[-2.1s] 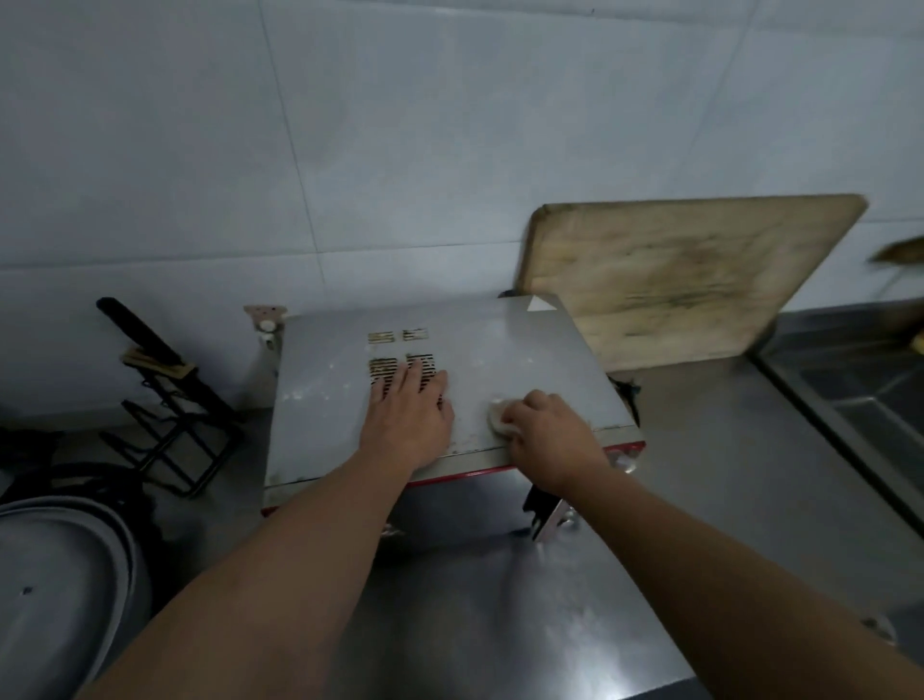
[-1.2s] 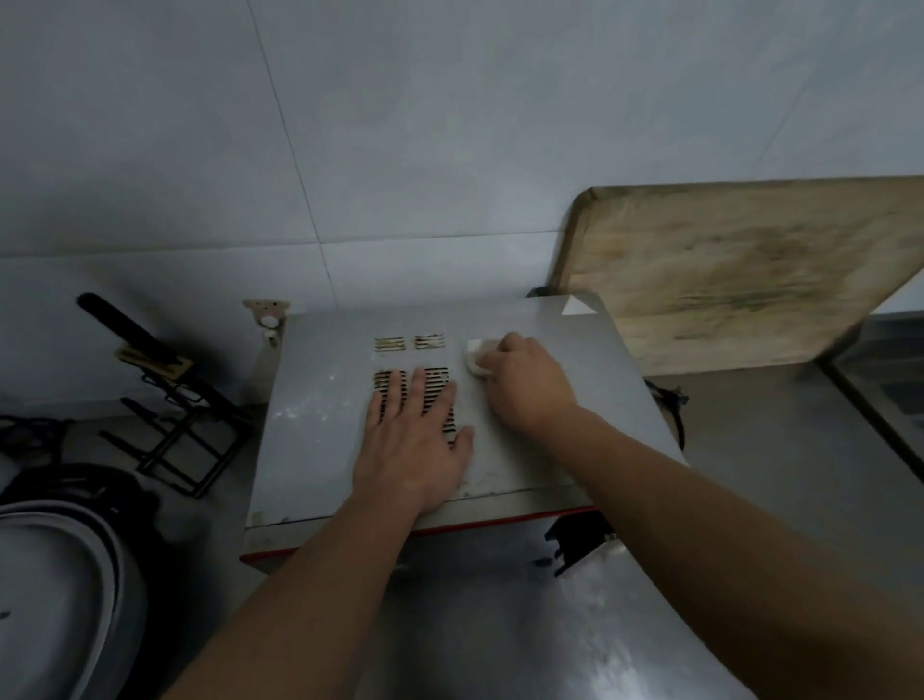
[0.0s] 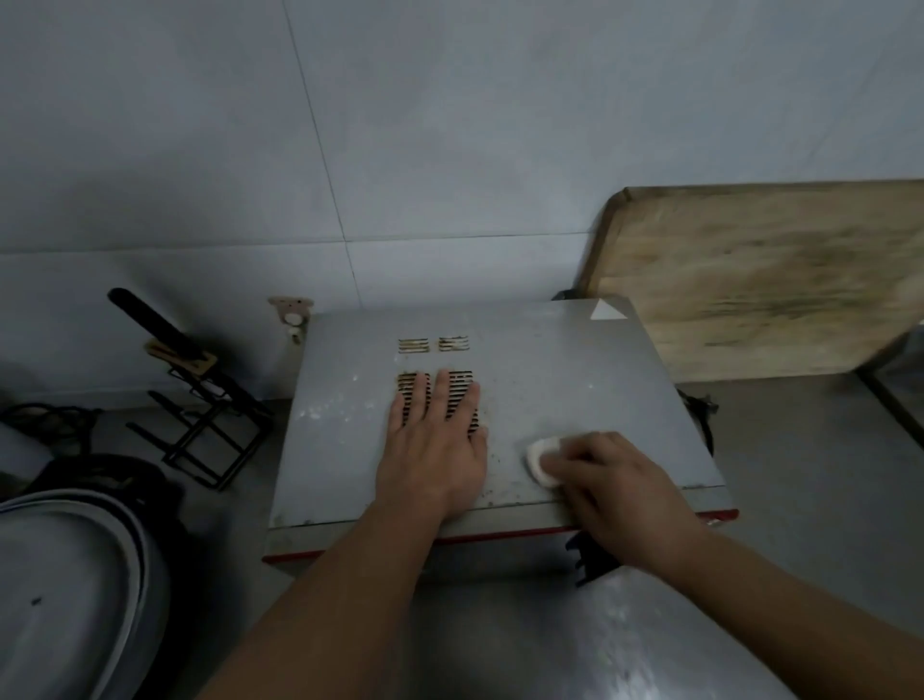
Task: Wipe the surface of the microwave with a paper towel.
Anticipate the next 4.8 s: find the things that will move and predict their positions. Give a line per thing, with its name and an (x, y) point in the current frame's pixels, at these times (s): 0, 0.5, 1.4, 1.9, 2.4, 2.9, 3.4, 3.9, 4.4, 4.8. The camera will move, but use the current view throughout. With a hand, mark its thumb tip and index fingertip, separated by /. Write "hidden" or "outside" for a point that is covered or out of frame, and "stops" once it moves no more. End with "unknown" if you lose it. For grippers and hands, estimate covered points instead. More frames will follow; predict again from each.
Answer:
folded white paper towel: (546, 460) (518, 324) (560, 322) (590, 380) (591, 343) (631, 364) (625, 351) (644, 402) (627, 486) (662, 425)
right hand: (565, 484)/(546, 468) (532, 340)/(520, 328) (570, 339)/(560, 332) (602, 397)/(586, 384) (596, 364)/(591, 355) (633, 397)/(629, 371) (616, 384)/(619, 357) (630, 449)/(633, 397) (619, 572)/(611, 479) (639, 468)/(651, 409)

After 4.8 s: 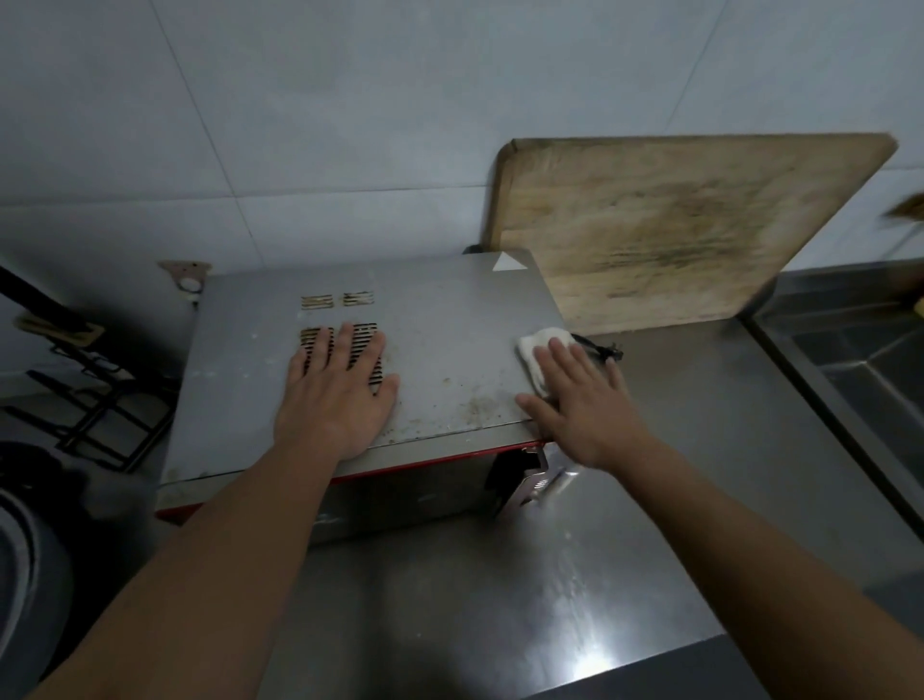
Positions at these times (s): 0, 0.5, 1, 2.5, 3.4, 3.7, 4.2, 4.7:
folded white paper towel: (546, 357) (460, 430) (498, 395) (374, 390) (298, 361) (288, 358) (249, 423) (243, 343)
left hand: (394, 369)/(376, 326) (392, 370)/(376, 326) (393, 369)/(375, 324) (397, 427)/(399, 375) (374, 386)/(333, 336) (367, 377)/(330, 327) (341, 466)/(295, 397) (330, 354)/(279, 316)
right hand: (523, 394)/(540, 345) (445, 504)/(455, 419) (452, 452)/(493, 380) (448, 380)/(473, 331) (451, 374)/(473, 329) stops

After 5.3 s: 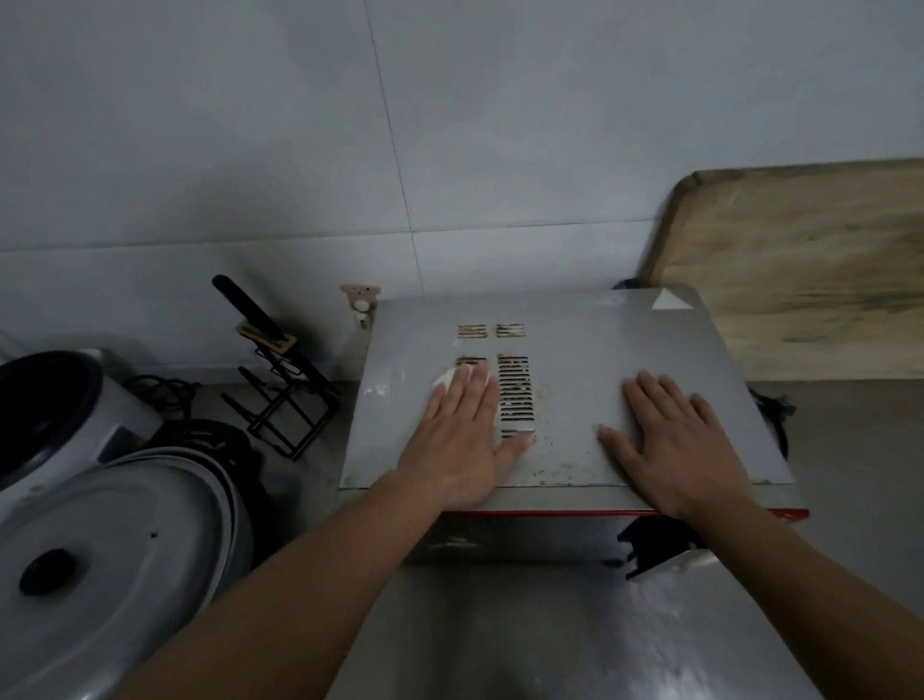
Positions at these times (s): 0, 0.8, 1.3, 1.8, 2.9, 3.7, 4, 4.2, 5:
folded white paper towel: (458, 385) (505, 420) (501, 317) (481, 432) (452, 469) (376, 364) (363, 447) (360, 454) (384, 317)
left hand: (527, 434)/(492, 372) (574, 484)/(542, 407) (568, 344)/(526, 303) (546, 486)/(516, 413) (490, 504)/(473, 459) (443, 370)/(397, 337) (436, 471)/(390, 413) (435, 486)/(387, 425) (453, 325)/(412, 297)
right hand: (607, 423)/(632, 373) (611, 422)/(633, 372) (611, 421)/(633, 370) (613, 423)/(634, 374) (613, 422)/(634, 372) (613, 425)/(634, 375) (613, 422)/(633, 374) (612, 422)/(633, 375) (577, 408)/(603, 363)

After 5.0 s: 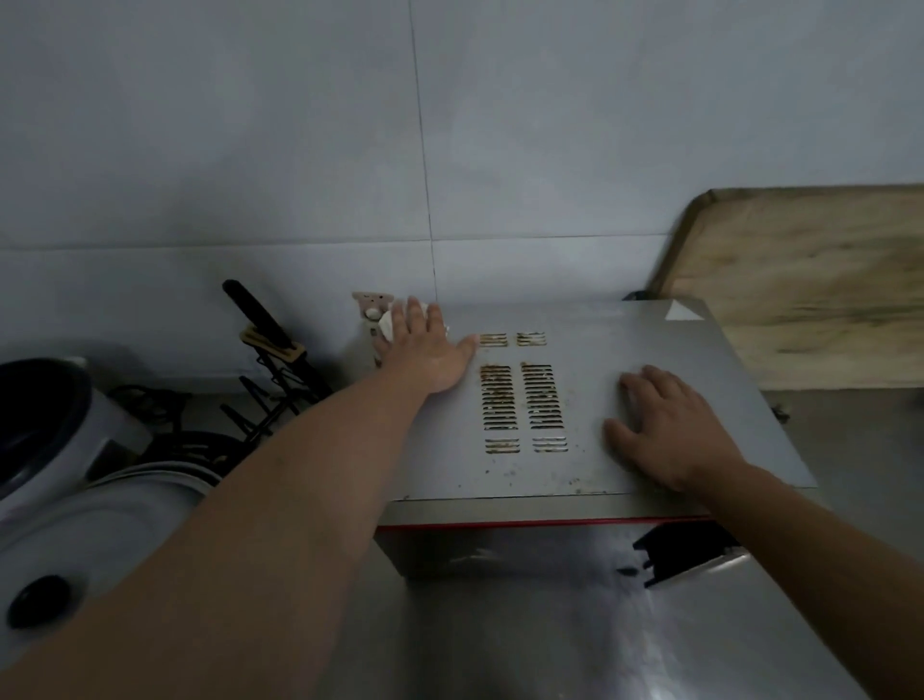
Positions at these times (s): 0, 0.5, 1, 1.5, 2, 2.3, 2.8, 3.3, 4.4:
folded white paper towel: (404, 325) (405, 388) (412, 328) (413, 306) (497, 305) (428, 340) (445, 334) (483, 342) (409, 433)
left hand: (476, 334)/(430, 305) (474, 410)/(442, 361) (482, 337)/(435, 308) (480, 304)/(442, 299) (552, 329)/(535, 300) (470, 369)/(463, 329) (499, 376)/(484, 327) (514, 392)/(516, 344) (460, 501)/(452, 426)
right hand: (607, 416)/(627, 371) (512, 377)/(538, 335) (520, 372)/(540, 334) (518, 370)/(539, 332) (520, 367)/(555, 327) (526, 366)/(559, 331) (534, 367)/(557, 335) (545, 371)/(559, 347) (541, 375)/(558, 350)

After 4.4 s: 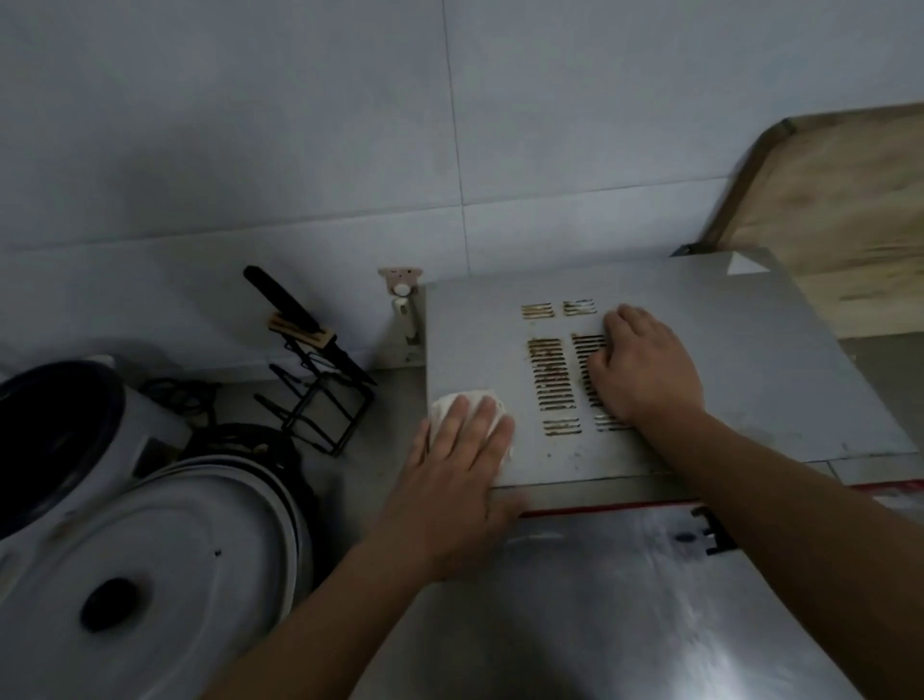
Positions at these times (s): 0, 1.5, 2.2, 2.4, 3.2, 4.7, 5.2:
folded white paper towel: (463, 421) hidden (404, 518) (408, 524) (410, 497) (436, 409) (428, 408)
left hand: (527, 491)/(508, 410) (447, 444)/(445, 418) (405, 526)/(388, 498) (425, 532)/(403, 499) (400, 520)/(408, 498) (406, 378)/(439, 372) (404, 398)/(436, 389)
right hand: (597, 347)/(611, 318) (573, 348)/(602, 314) (571, 351)/(600, 313) (573, 348)/(601, 312) (574, 349)/(601, 313) (586, 352)/(604, 314) (582, 351)/(602, 312)

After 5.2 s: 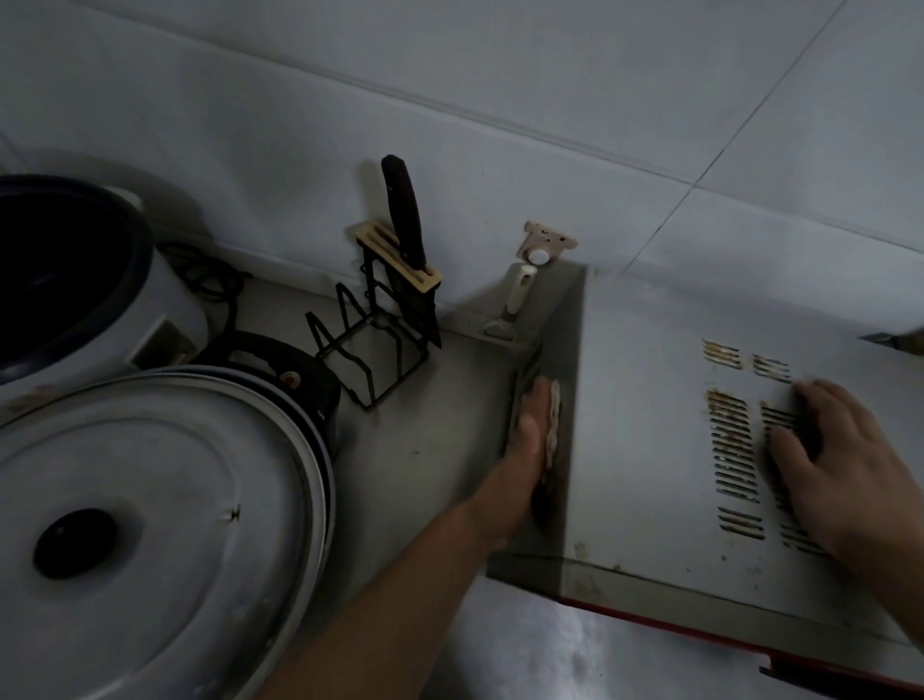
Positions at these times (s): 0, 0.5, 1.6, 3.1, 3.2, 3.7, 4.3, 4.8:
folded white paper towel: (552, 424) (552, 464) (542, 505) (564, 386) (573, 328) (573, 342) (558, 466) (545, 361)
left hand: (543, 409)/(554, 398) (557, 418)/(548, 406) (534, 494)/(529, 455) (567, 371)/(563, 352) (580, 319)/(574, 309) (588, 342)/(573, 318) (559, 482)/(551, 425) (550, 337)/(562, 350)
right hand: (770, 428)/(799, 386) (771, 423)/(800, 387) (575, 357)/(602, 308) (612, 348)/(613, 314) (617, 348)/(618, 313) (611, 353)/(614, 321) (606, 356)/(614, 323) (593, 356)/(613, 321)

